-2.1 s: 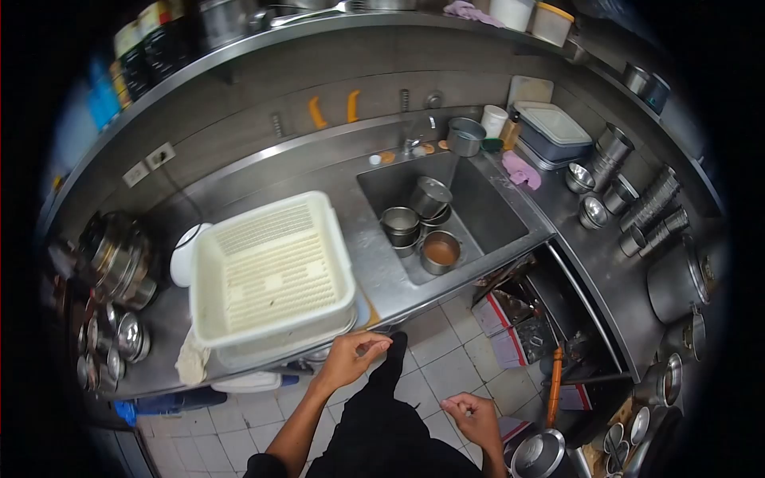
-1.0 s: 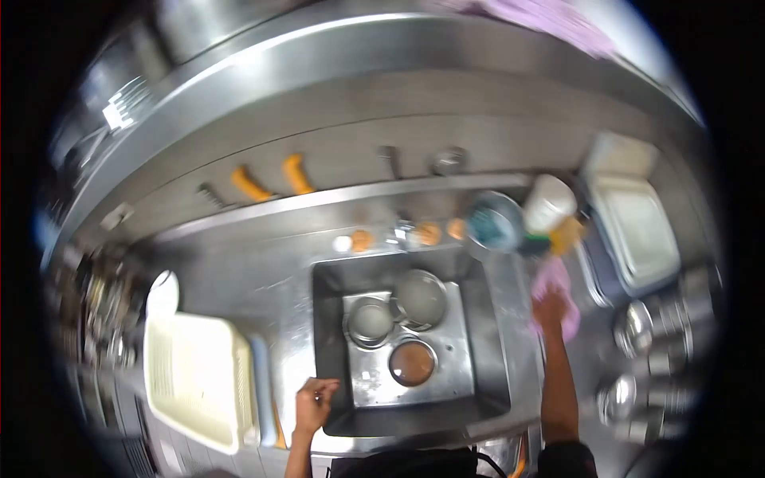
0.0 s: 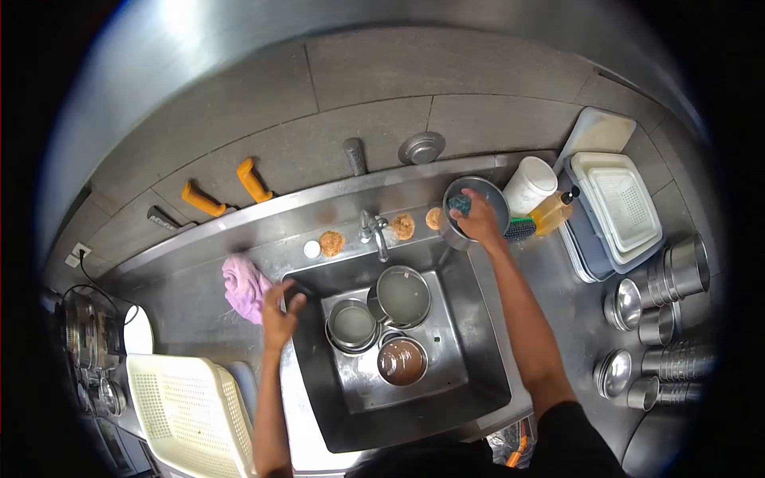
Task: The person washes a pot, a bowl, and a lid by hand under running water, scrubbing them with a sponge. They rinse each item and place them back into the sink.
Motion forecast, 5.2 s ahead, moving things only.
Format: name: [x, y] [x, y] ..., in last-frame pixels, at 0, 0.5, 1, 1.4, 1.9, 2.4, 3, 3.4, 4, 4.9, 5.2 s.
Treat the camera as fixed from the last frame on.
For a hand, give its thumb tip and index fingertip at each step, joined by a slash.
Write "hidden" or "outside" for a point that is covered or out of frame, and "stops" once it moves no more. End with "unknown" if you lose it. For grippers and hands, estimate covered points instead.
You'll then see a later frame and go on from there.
blue and green sponge: [460, 206] [456, 215] [453, 224] [458, 219] [460, 227] [499, 218] [383, 306] [398, 311] [420, 318] [395, 320] [393, 327]
steel pot: [400, 296] [400, 296] [400, 296] [400, 296] [400, 296] [401, 295] [392, 321] [386, 293] [388, 324] [424, 320] [412, 321]
left hand: [301, 299]/[291, 284] [407, 318]/[398, 303] [402, 323]/[400, 309] [406, 255]/[398, 240] [413, 273]/[408, 247] [399, 329]/[390, 320] [376, 283]/[377, 306] [332, 315]/[365, 319] [354, 320]/[366, 338] [405, 350]/[380, 331] [381, 340]/[365, 312]
right hand: [455, 210]/[465, 189] [455, 238]/[458, 226] [462, 240]/[453, 219] [469, 222]/[461, 207] [462, 235]/[463, 212] [495, 216]/[491, 205] [383, 319]/[381, 295] [428, 297]/[420, 288] [414, 328]/[418, 310] [398, 330]/[394, 318] [396, 346]/[394, 345]

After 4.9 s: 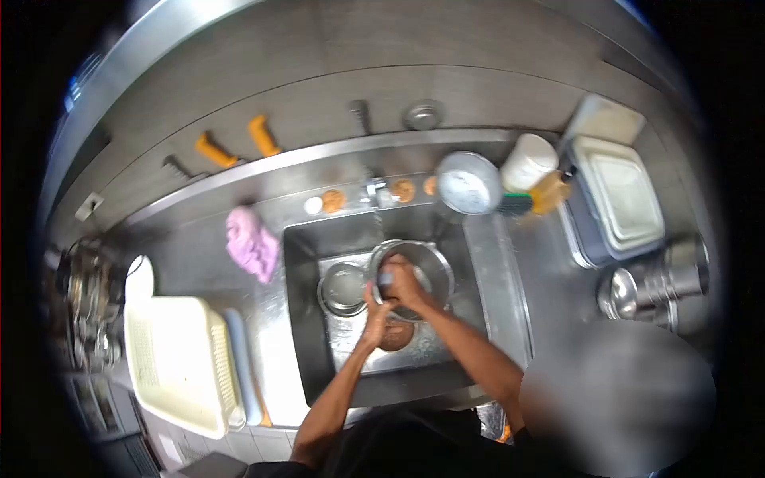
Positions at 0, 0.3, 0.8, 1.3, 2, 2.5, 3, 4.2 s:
blue and green sponge: [385, 277] [384, 282] [381, 291] [379, 301] [397, 258] [435, 237] [477, 214] [469, 194]
steel pot: [412, 278] [399, 278] [396, 272] [379, 265] [370, 239] [395, 259] [394, 257] [388, 240]
small steel pot of brown liquid: [396, 333] [396, 333] [396, 333] [396, 333] [396, 333] [396, 333] [396, 333] [373, 349]
left hand: [390, 303]/[369, 285] [367, 290]/[356, 262] [367, 281]/[352, 255] [351, 258]/[337, 230] [343, 229]/[337, 234] [368, 220]/[373, 233] [392, 247]/[386, 244] [360, 356]/[351, 354]
right hand: [386, 286]/[384, 274] [383, 302]/[382, 301] [367, 287]/[368, 291] [373, 306]/[367, 284] [379, 267]/[378, 257] [424, 272]/[426, 274] [472, 217]/[480, 210] [395, 247]/[406, 244]

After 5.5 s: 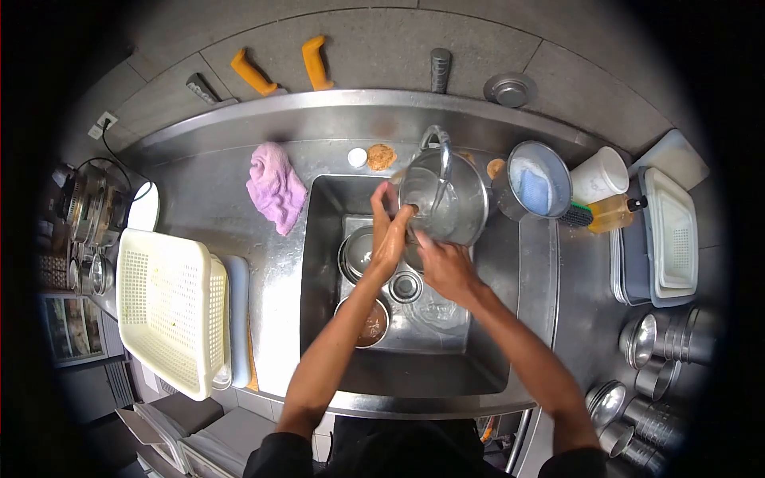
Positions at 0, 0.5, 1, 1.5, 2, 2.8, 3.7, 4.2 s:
steel pot: [440, 201] [433, 224] [461, 236] [462, 220] [450, 241] [439, 238] [467, 344] [681, 387]
left hand: [413, 210]/[384, 187] [397, 188]/[388, 189] [453, 184]/[442, 201] [432, 208]/[435, 208] [416, 224]/[421, 187] [463, 194]/[444, 195] [449, 290]/[448, 285] [398, 283]/[394, 281]
right hand: [419, 250]/[417, 238] [453, 209]/[449, 223] [498, 229]/[480, 221] [423, 248]/[430, 240] [406, 278]/[411, 263] [469, 269]/[466, 260] [487, 350]/[491, 348] [684, 391]/[685, 396]

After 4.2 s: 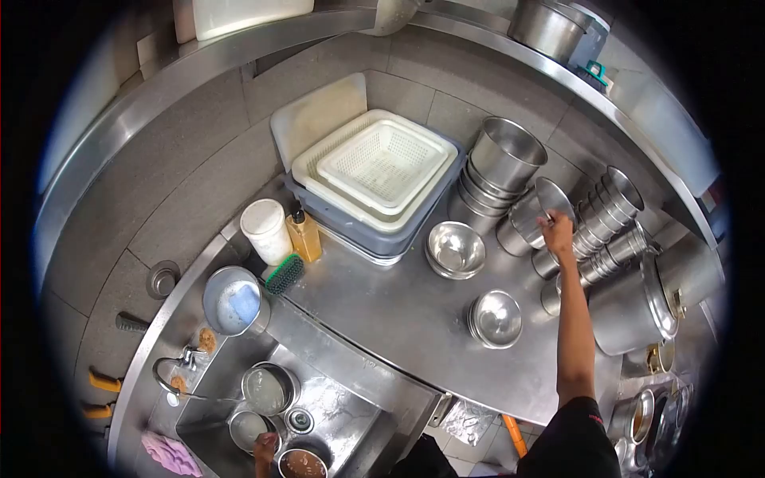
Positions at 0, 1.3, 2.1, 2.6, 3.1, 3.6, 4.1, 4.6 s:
blue and green sponge: [244, 302] [244, 302] [244, 302] [228, 307] [236, 288] [285, 387] [362, 416] [199, 409]
steel pot: [540, 213] [524, 227] stops
steel pot: [268, 388] [268, 388] [268, 388] [268, 388] [267, 389] [259, 396] [264, 389] [256, 414]
small steel bowl: hidden [264, 387] [261, 389] [227, 425] [240, 435] stops
left hand: [273, 435]/[272, 435] [284, 397]/[286, 395] [257, 383]/[265, 389] [224, 429]/[225, 430] [288, 402]/[281, 400] [231, 380]/[230, 380] [266, 393]/[267, 395] [195, 402]/[215, 415]
right hand: [539, 220]/[548, 217] [372, 364]/[368, 359] [292, 386]/[291, 380] [227, 323]/[217, 295] [218, 299]/[220, 282] [277, 373]/[266, 384] [358, 405]/[342, 408] [202, 419]/[189, 399]

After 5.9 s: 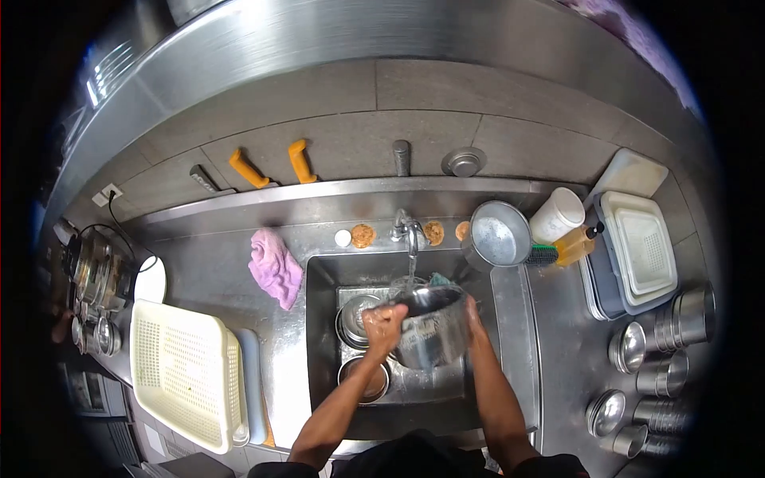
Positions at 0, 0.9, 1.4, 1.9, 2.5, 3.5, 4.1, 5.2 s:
blue and green sponge: [445, 283] [440, 300] [437, 339] [442, 303] [447, 280] [418, 290] [413, 312] hidden
steel pot: [429, 325] [421, 333] [433, 298] [396, 316] [400, 312] [418, 300] [434, 314] [363, 316]
left hand: [399, 299]/[389, 324] [428, 360]/[417, 362] [418, 318]/[416, 319] [345, 299]/[362, 305] [375, 327]/[364, 312] [398, 309]/[384, 290] [405, 332]/[398, 309] [355, 336]/[325, 317]
right hand: [458, 286]/[439, 286] [437, 296]/[420, 295] [450, 327]/[436, 318] [420, 313]/[419, 310] [444, 283]/[445, 275] [426, 295]/[424, 281] [412, 303]/[412, 302] [377, 380]/[369, 348]

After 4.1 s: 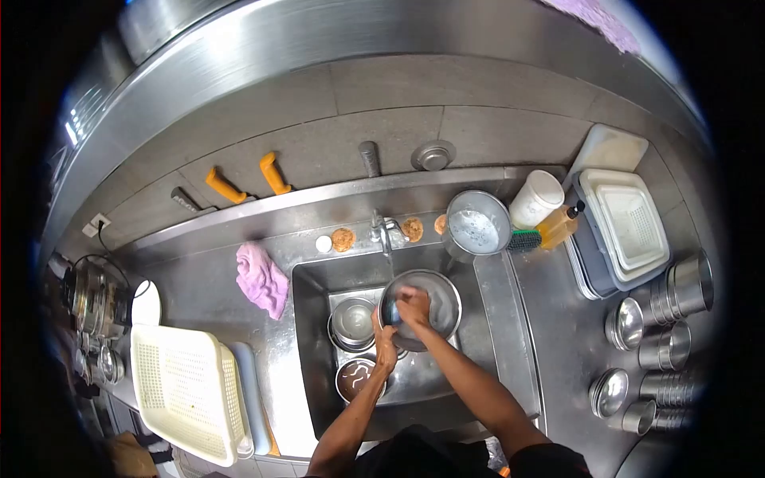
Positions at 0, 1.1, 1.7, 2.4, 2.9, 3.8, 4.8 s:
blue and green sponge: [398, 310] hidden [358, 368] [374, 358] [372, 355] [370, 349] [472, 257]
steel pot: [420, 310] [340, 326] [367, 333] [359, 317] [361, 325] [381, 315] [408, 308]
left hand: [392, 330]/[383, 308] [339, 337]/[309, 321] [345, 343]/[334, 350] [342, 333]/[311, 314] [355, 340]/[328, 309] [368, 302]/[345, 298] [353, 273]/[372, 290]
right hand: [396, 301]/[396, 300] [368, 379]/[356, 349] [382, 379]/[381, 372] [379, 362]/[370, 351] [374, 356]/[377, 341] [366, 354]/[366, 337] [481, 242]/[466, 242]

